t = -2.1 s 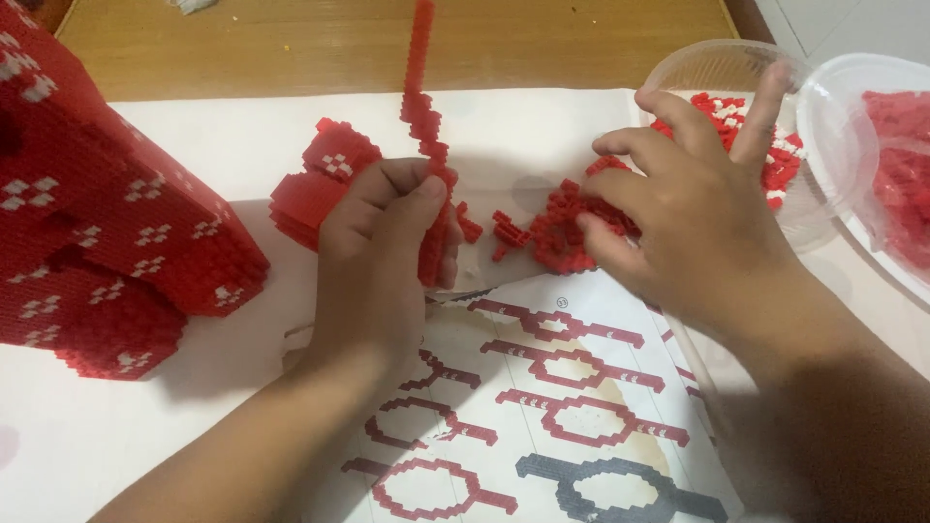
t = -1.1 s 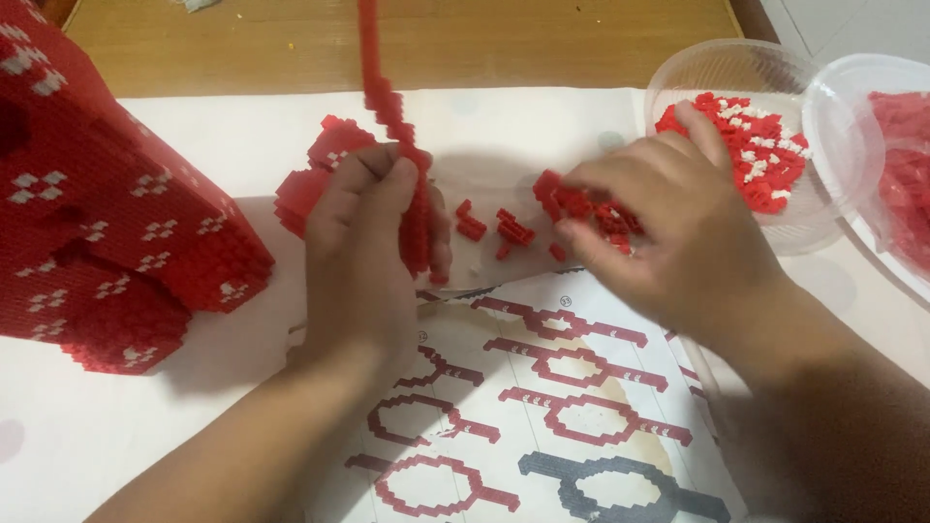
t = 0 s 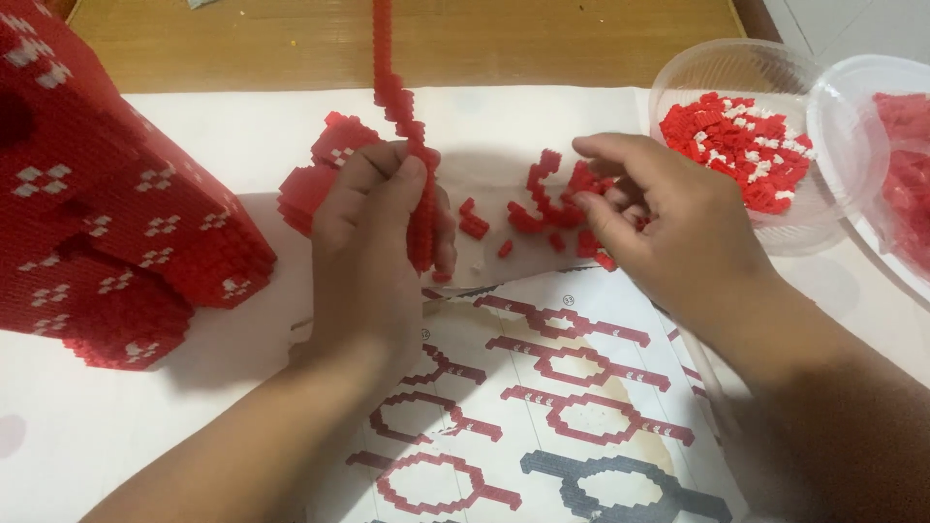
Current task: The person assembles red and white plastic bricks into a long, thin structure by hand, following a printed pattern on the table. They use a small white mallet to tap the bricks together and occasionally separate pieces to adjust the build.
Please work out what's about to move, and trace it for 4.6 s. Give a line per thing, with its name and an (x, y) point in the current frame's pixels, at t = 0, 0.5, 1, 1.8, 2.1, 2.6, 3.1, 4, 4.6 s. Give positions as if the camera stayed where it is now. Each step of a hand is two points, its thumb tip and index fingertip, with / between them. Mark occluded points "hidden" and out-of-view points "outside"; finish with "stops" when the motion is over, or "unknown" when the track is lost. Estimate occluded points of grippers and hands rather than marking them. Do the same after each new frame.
long thin red brick assembly: (411, 134) (418, 136) (442, 153) (483, 166) (475, 160) (466, 158) (491, 171) (469, 172) (450, 167)
small bent red brick piece: hidden hidden hidden (535, 222) (549, 198) (534, 218) (555, 222) (531, 211) hidden
pile of loose red bricks: (567, 208) (569, 216) (581, 211) (583, 181) stops
left hand: (411, 169)/(431, 190) (419, 172)/(435, 194) (476, 196)/(488, 187) (530, 230)/(524, 200) (522, 216)/(526, 205) (505, 212)/(511, 200) (519, 222)/(536, 205) (505, 228)/(518, 202) (470, 178)/(500, 192)
right hand: (588, 202)/(580, 154) (549, 241)/(538, 195) (557, 227)/(556, 204) (547, 254)/(552, 231) (578, 217)/(563, 210) (600, 193)/(560, 189) (580, 240)/(578, 232) (658, 170)/(618, 164) (576, 230)/(556, 173)

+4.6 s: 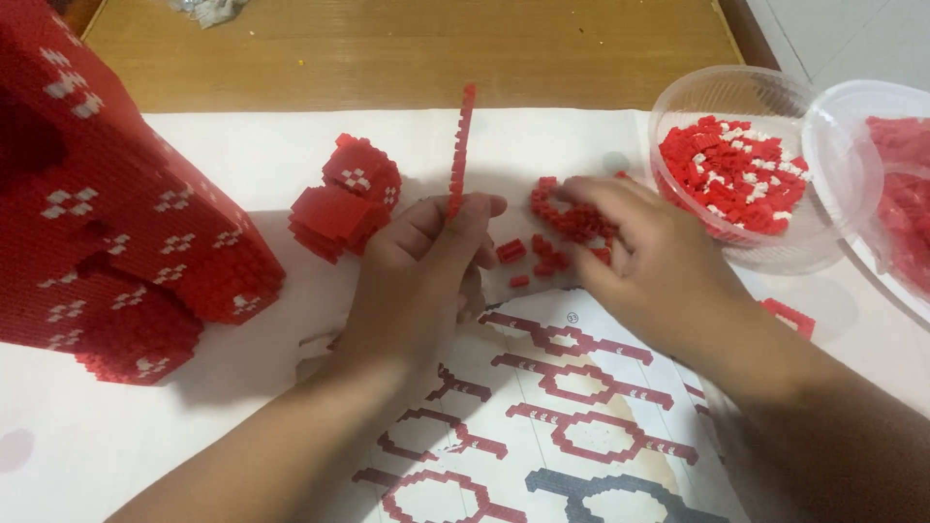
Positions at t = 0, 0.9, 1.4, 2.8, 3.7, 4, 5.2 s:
long thin red brick assembly: (456, 189) (434, 190) (443, 198) (454, 204) (417, 181) (475, 214) (380, 172)
red brick ring: (567, 215) (577, 222) (577, 226) (571, 273) (551, 224) (554, 265) (583, 208)
left hand: (476, 199)/(505, 213) (445, 196)/(478, 249) (464, 200)/(493, 255) (530, 259)/(465, 266) (503, 233)/(437, 255) (532, 266)/(474, 268) (367, 164)/(424, 233)
right hand: (578, 250)/(559, 194) (619, 187)/(612, 179) (620, 193)/(611, 187) (597, 247)/(564, 184) (584, 252)/(576, 244) (593, 265)/(586, 197) (623, 201)/(617, 189)

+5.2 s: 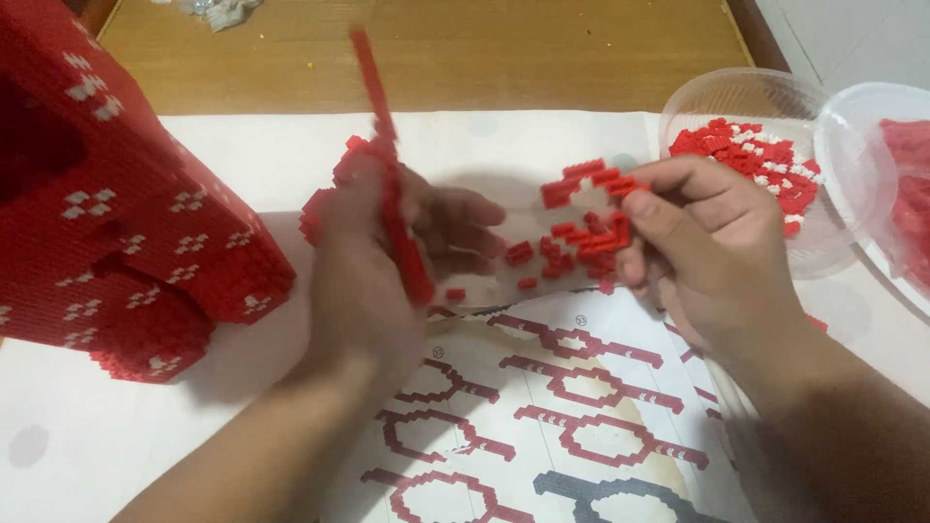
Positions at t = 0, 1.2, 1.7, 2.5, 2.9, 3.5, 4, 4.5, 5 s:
long thin red brick assembly: (388, 174) (406, 163) (416, 174) (446, 175) (436, 169) (438, 173) (425, 173) (429, 173) (438, 175)
red brick ring: (590, 211) (461, 308) (461, 308) (461, 308) (461, 308) (461, 308) (461, 308) hidden hidden
square red brick frame: hidden (610, 239) (603, 224) (567, 237) (563, 231) (564, 230) (565, 205) (548, 247) (558, 252)
left hand: (375, 166)/(431, 235) (362, 160)/(434, 222) (414, 172)/(453, 231) (518, 245)/(461, 248) (511, 237)/(454, 247) (512, 239)/(453, 245) (494, 200)/(457, 241) (506, 231)/(442, 243) (514, 240)/(447, 248)
right hand: (630, 204)/(624, 191) (613, 241)/(593, 200) (598, 239)/(576, 197) (614, 221)/(590, 195) (640, 207)/(595, 191) (614, 224)/(597, 196) (600, 253)/(599, 223) (611, 230)/(606, 191) (603, 229)/(594, 208)

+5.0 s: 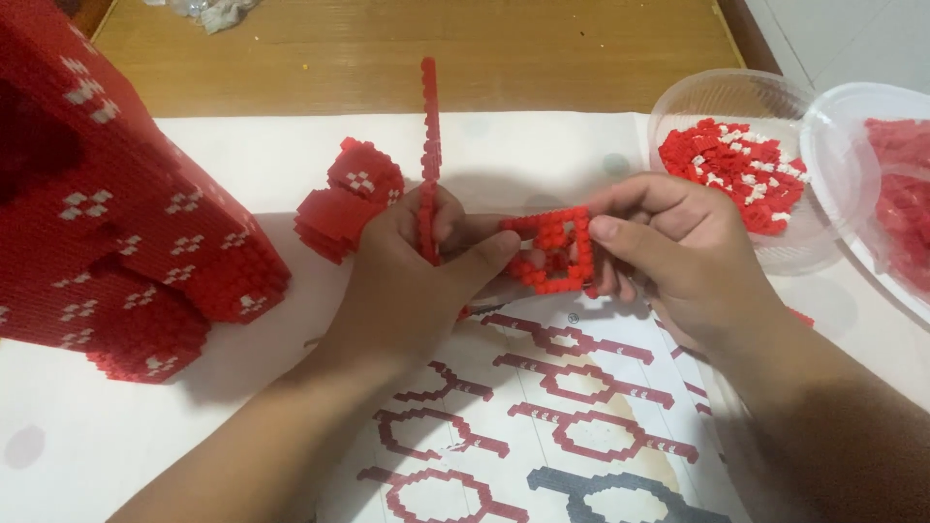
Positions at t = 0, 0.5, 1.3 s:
long thin red brick assembly: (430, 174) (434, 177) (510, 214)
square red brick frame: (549, 250) (555, 217) (546, 267)
left hand: (506, 239)/(439, 246) (501, 218)/(445, 245) (512, 251)/(482, 296)
right hand: (593, 227)/(585, 207) (584, 230)/(577, 233) (618, 211)/(596, 188)

